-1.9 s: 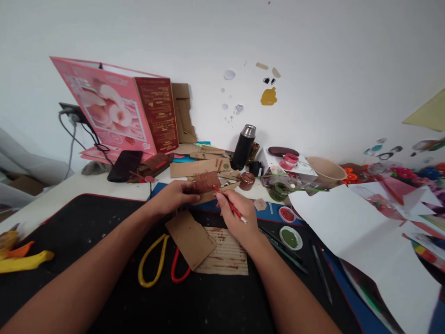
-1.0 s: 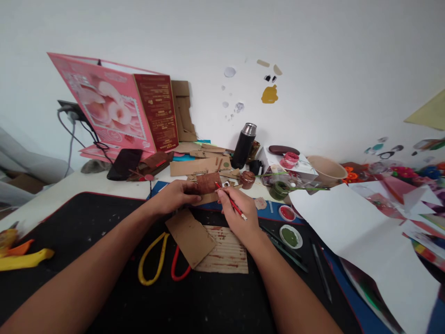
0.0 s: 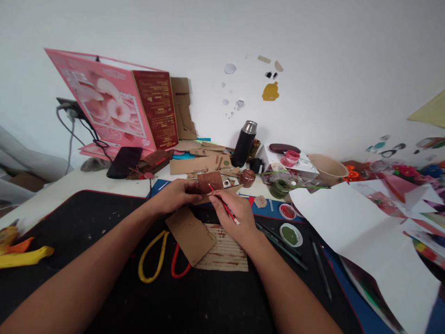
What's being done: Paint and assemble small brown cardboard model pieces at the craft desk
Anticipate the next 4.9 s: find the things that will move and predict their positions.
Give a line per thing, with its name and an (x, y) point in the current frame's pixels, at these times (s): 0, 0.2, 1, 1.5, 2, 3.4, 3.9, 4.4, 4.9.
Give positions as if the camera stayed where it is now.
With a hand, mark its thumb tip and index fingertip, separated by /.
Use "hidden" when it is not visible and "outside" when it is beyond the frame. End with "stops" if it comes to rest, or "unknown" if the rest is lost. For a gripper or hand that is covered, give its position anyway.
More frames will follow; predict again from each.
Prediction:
brown painted cardboard strip: (209, 182) (210, 182) (204, 174) (197, 162) (206, 173) (213, 179) (215, 179) stops
thin red paintbrush: (227, 207) (226, 207) (239, 200) (256, 190) (257, 189) (242, 193) stops
green and tan cardboard boat hull: (202, 199) (202, 198) (208, 187) (211, 169) (222, 176) (197, 177) stops
left hand: (206, 200)/(209, 198) (206, 200)/(209, 198) (203, 192)/(204, 188) (200, 181)/(197, 180) (204, 189)/(206, 183) (197, 186)/(199, 190) (198, 183)/(202, 182) (200, 184)/(196, 187) (197, 189)/(198, 191)
right hand: (212, 198)/(207, 199) (212, 198)/(206, 200) (227, 186)/(220, 190) (244, 172)/(238, 178) (246, 172)/(238, 178) (230, 182)/(227, 181) (230, 180)/(229, 187) stops

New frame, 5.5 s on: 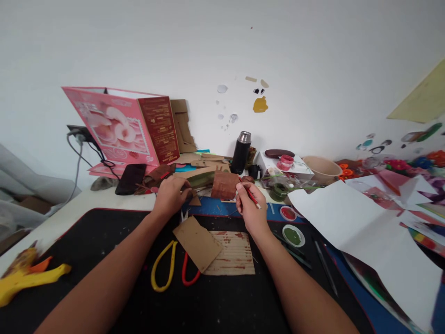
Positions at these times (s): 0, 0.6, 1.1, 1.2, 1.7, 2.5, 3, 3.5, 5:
brown painted cardboard strip: (225, 186) (225, 187) (232, 183) (233, 183) (232, 185) (229, 186) (229, 188) (229, 186) (212, 199)
thin red paintbrush: (251, 197) (251, 195) (258, 192) (258, 192) (257, 192) (253, 193) (253, 194) (253, 195) (240, 201)
plain cardboard rectangle: (197, 244) (197, 244) (197, 244) (201, 247) (194, 206) (186, 162) (199, 168) (210, 172) (210, 172)
left hand: (189, 188)/(189, 188) (188, 186)/(187, 185) (191, 246)/(214, 215) (184, 256)/(212, 226) (187, 218)/(200, 204) (185, 173)/(179, 167) (197, 163)/(190, 159) (218, 291)/(230, 238) (196, 200)/(200, 200)
right hand: (239, 183)/(237, 190) (238, 183)/(238, 190) (246, 179)/(245, 185) (246, 179)/(245, 185) (244, 180)/(243, 186) (242, 181)/(240, 188) (240, 181)/(239, 189) (241, 181)/(239, 190) (224, 192)/(224, 199)

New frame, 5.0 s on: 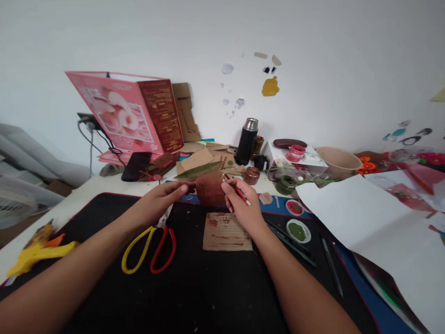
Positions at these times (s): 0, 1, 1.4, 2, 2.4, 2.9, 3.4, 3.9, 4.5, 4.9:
brown painted cardboard strip: (210, 189) (198, 177) (198, 173) (199, 175) (192, 173) (198, 177) (201, 183) (214, 210) stops
thin red paintbrush: (239, 192) (231, 196) (233, 194) (229, 197) (230, 195) (236, 193) (238, 191) (247, 187) (239, 188) (231, 195)
left hand: (191, 189)/(198, 189) (194, 168)/(192, 168) (191, 170)/(192, 164) (199, 181)/(195, 164) (194, 175)/(188, 163) (198, 179)/(193, 165) (200, 184)/(198, 169) (207, 202)/(204, 203) (213, 229)/(219, 192) (210, 234)/(220, 194)
right hand: (222, 182)/(223, 189) (215, 188)/(216, 198) (216, 187)/(221, 198) (215, 191)/(220, 203) (214, 188)/(219, 200) (221, 183)/(222, 195) (223, 182)/(222, 191) (235, 175)/(232, 184) (228, 181)/(228, 189) (219, 192)/(219, 192)

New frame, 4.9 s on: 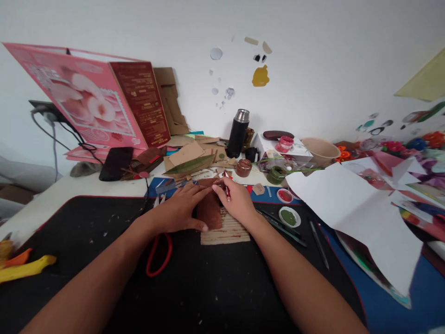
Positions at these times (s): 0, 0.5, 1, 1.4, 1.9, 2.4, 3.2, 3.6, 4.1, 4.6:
brown painted cardboard strip: (210, 206) (210, 207) (207, 206) (207, 206) (207, 206) (207, 206) (207, 206) (207, 205) (203, 196) (186, 198)
thin red paintbrush: (227, 188) (228, 188) (228, 190) (231, 188) (233, 189) (234, 186) (245, 179) (260, 173) (257, 175) (252, 177)
clear plastic ruler: hidden hidden hidden hidden (184, 173) (194, 168) (207, 183) (209, 169) (207, 172) (200, 179)
left hand: (207, 228)/(215, 188) (208, 230)/(216, 190) (199, 202)/(202, 182) (171, 188)/(171, 184) (175, 181)/(171, 183) (183, 177)/(174, 178) (193, 188)/(184, 191) (205, 212)/(203, 201) (216, 235)/(221, 209) (204, 232)/(204, 208)
right hand: (214, 186)/(214, 186) (214, 185)/(214, 185) (215, 184)/(214, 186) (218, 180)/(217, 188) (221, 178)/(229, 195) (223, 174)/(223, 190) (233, 166)/(227, 177) (246, 160)/(245, 173) (240, 162)/(241, 174) (236, 164)/(236, 177)

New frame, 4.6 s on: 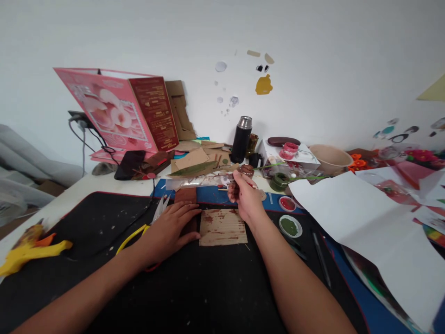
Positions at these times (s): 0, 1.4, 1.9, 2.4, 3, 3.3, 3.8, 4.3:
thin red paintbrush: (249, 182) (235, 187) (255, 180) (258, 180) (256, 180) (254, 180) (257, 181) (251, 183)
paint-stained cardboard sheet: (223, 227) (223, 227) (223, 227) (234, 228) (237, 242) (230, 245) (198, 217) hidden
clear plastic ruler: (199, 181) (190, 197) (205, 176) (207, 175) (202, 177) (201, 180) (201, 176) (196, 183)
left hand: (201, 233)/(203, 211) (172, 213)/(175, 191) (209, 245)/(214, 215) (219, 240)/(231, 210) (224, 256)/(237, 223) (219, 233)/(233, 220) (203, 198)/(202, 197) unknown
right hand: (233, 168)/(234, 181) (218, 176)/(221, 187) (240, 165)/(242, 177) (243, 163)/(243, 177) (242, 164)/(239, 176) (240, 165)/(238, 179) (241, 164)/(239, 176) (236, 166)/(233, 180)

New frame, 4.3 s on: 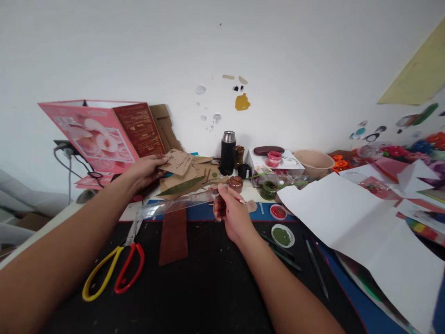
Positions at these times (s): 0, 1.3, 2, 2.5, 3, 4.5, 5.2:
brown painted cardboard strip: (174, 235) (174, 235) (189, 228) (190, 220) stops
thin red paintbrush: (235, 197) (234, 196) (231, 198) (229, 199) (226, 201) (210, 205) (207, 217)
clear plastic ruler: (179, 203) (180, 200) (178, 206) (175, 209) (182, 210) (193, 265) (193, 275)
right hand: (218, 181)/(218, 194) (216, 182)/(222, 196) (213, 183)/(215, 197) (212, 186)/(214, 199) (209, 188)/(212, 200) (196, 197)/(198, 209) (193, 209)/(197, 221)

